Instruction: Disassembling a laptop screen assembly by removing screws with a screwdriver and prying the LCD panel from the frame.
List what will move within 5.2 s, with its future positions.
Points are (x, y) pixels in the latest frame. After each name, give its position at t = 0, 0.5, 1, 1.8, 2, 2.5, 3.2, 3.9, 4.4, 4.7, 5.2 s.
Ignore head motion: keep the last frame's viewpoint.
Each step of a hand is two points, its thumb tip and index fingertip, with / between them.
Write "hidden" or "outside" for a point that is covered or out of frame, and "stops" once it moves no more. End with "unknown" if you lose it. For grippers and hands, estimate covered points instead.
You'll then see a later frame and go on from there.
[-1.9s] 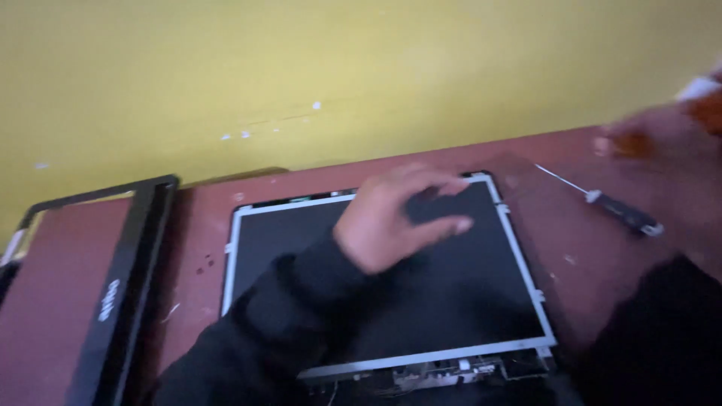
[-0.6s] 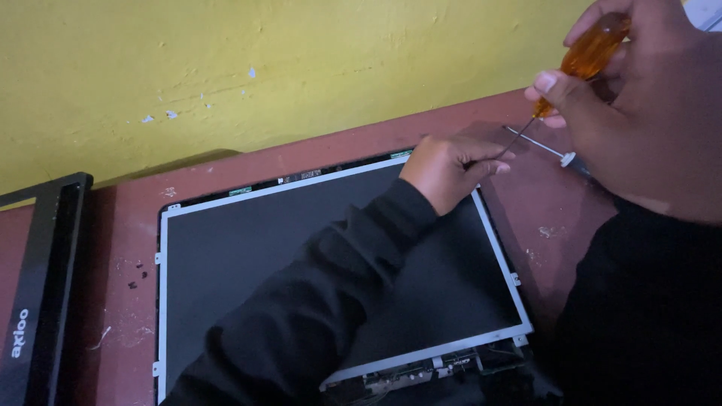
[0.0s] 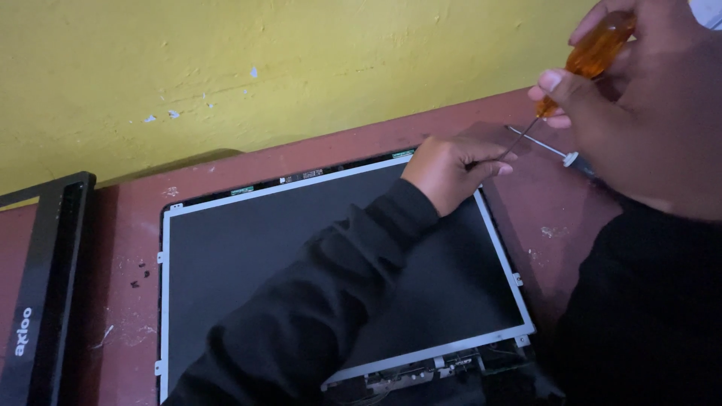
orange-handled screwdriver: (578, 69) (576, 68) (557, 74) (553, 82) (562, 83) (604, 56) (571, 98) (546, 83) (550, 107) (547, 95) (556, 93)
left hand: (512, 168)/(517, 156) (510, 167)/(515, 157) (504, 160)/(514, 158) (507, 164)/(512, 162) (503, 161)/(520, 155) (505, 162)/(524, 156) (518, 175)/(521, 152) (504, 159)/(524, 143) (515, 167)/(532, 140) (511, 158)/(526, 149) (512, 160)/(531, 131)
right hand: (546, 73)/(579, 33) (555, 67)/(574, 38) (532, 116)/(533, 51) (508, 138)/(508, 140) (520, 135)/(518, 128) (576, 57)/(625, 3) (566, 72)/(608, 42) (570, 64)/(567, 3) (539, 73)/(542, 50) (549, 49)/(563, 48) (566, 54)/(565, 20)

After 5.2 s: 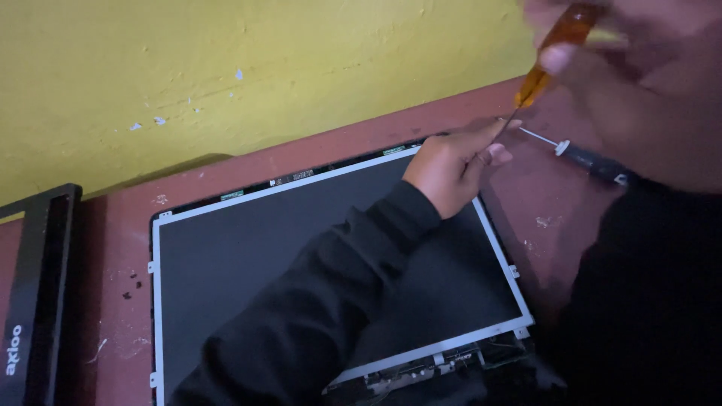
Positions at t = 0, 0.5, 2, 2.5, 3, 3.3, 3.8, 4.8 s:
orange-handled screwdriver: (537, 81) (555, 81) hidden hidden (454, 162) (265, 146) (146, 197) (120, 208)
left hand: (499, 150)/(517, 121) (502, 148)/(516, 139) (139, 271)/(144, 266) (138, 259)/(140, 256) (97, 253)/(88, 244) (141, 222)/(136, 218) (125, 223)/(129, 217) (135, 218)/(135, 212)
right hand: (544, 42)/(542, 8) (572, 36)/(561, 27) unknown

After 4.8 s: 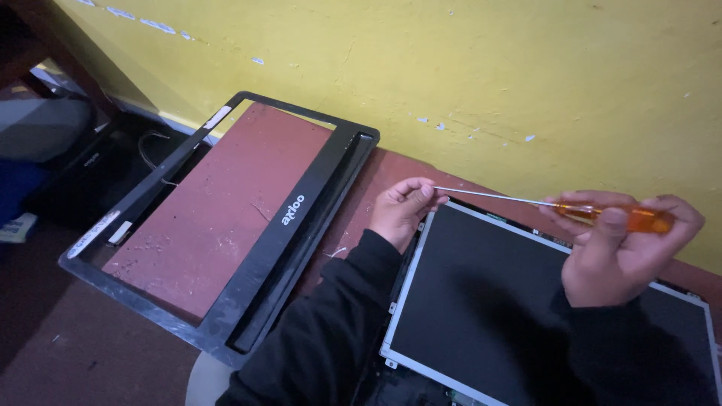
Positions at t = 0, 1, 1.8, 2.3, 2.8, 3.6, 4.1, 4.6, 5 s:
orange-handled screwdriver: (579, 212) (539, 151) (522, 143) (502, 125) (503, 130) (491, 125) (477, 124) (498, 131) (511, 136)
left hand: (432, 190)/(433, 186) (478, 190)/(476, 181) (473, 192)/(471, 184) (465, 187)/(467, 184) (465, 187)/(464, 175) (466, 182)/(469, 171) (460, 185)/(467, 176) (462, 178)/(466, 171) (460, 184)/(467, 186)
right hand: (613, 201)/(648, 204) (513, 132)/(563, 101) (501, 139)/(539, 106) (481, 167)/(482, 150) (462, 162)/(465, 161) (469, 162)/(473, 154) (465, 166)/(461, 153) (467, 159)/(473, 158) (494, 126)/(518, 103)

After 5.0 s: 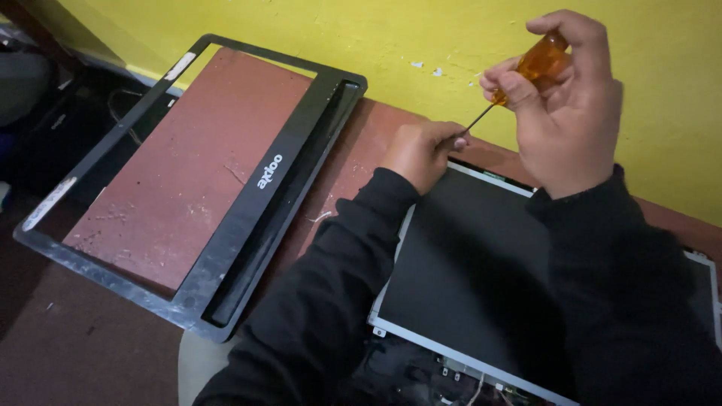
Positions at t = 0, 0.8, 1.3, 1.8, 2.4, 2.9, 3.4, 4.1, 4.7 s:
orange-handled screwdriver: (521, 77) (608, 73) (592, 85) (586, 89) (591, 80) (617, 65) (601, 73) (607, 72) (584, 104)
left hand: (459, 140)/(467, 141) (356, 184)/(350, 177) (347, 173)/(344, 171) (345, 172)/(344, 171) (399, 119)/(398, 102) (366, 107)/(365, 99) (373, 108)/(372, 101) (374, 106)/(377, 92) (440, 147)/(445, 131)
right hand: (502, 65)/(533, 31) (633, 17)/(635, 40) (597, 33)/(631, 55) (590, 38)/(633, 46) (625, 23)/(650, 16) (706, 19)/(721, 12) (674, 40)/(696, 24) (684, 38)/(698, 25) (623, 51)/(626, 46)

